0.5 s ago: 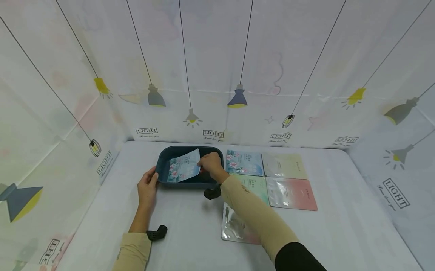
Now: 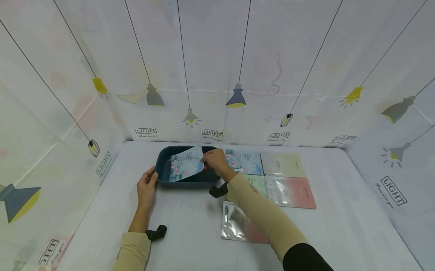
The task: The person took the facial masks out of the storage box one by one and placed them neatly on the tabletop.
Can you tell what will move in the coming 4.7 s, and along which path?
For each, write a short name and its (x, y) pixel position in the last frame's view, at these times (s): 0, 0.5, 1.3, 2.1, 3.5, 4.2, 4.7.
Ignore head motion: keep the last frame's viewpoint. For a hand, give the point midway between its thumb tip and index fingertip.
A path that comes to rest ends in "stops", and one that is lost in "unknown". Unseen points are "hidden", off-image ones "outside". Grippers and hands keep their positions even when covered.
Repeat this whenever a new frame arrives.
blue floral facial mask packet: (186, 164) (191, 163) (207, 161) (236, 162) (293, 216) (299, 227) (297, 229)
right hand: (207, 159) (212, 157) (230, 155) (261, 158) (317, 214) (322, 226) (323, 229)

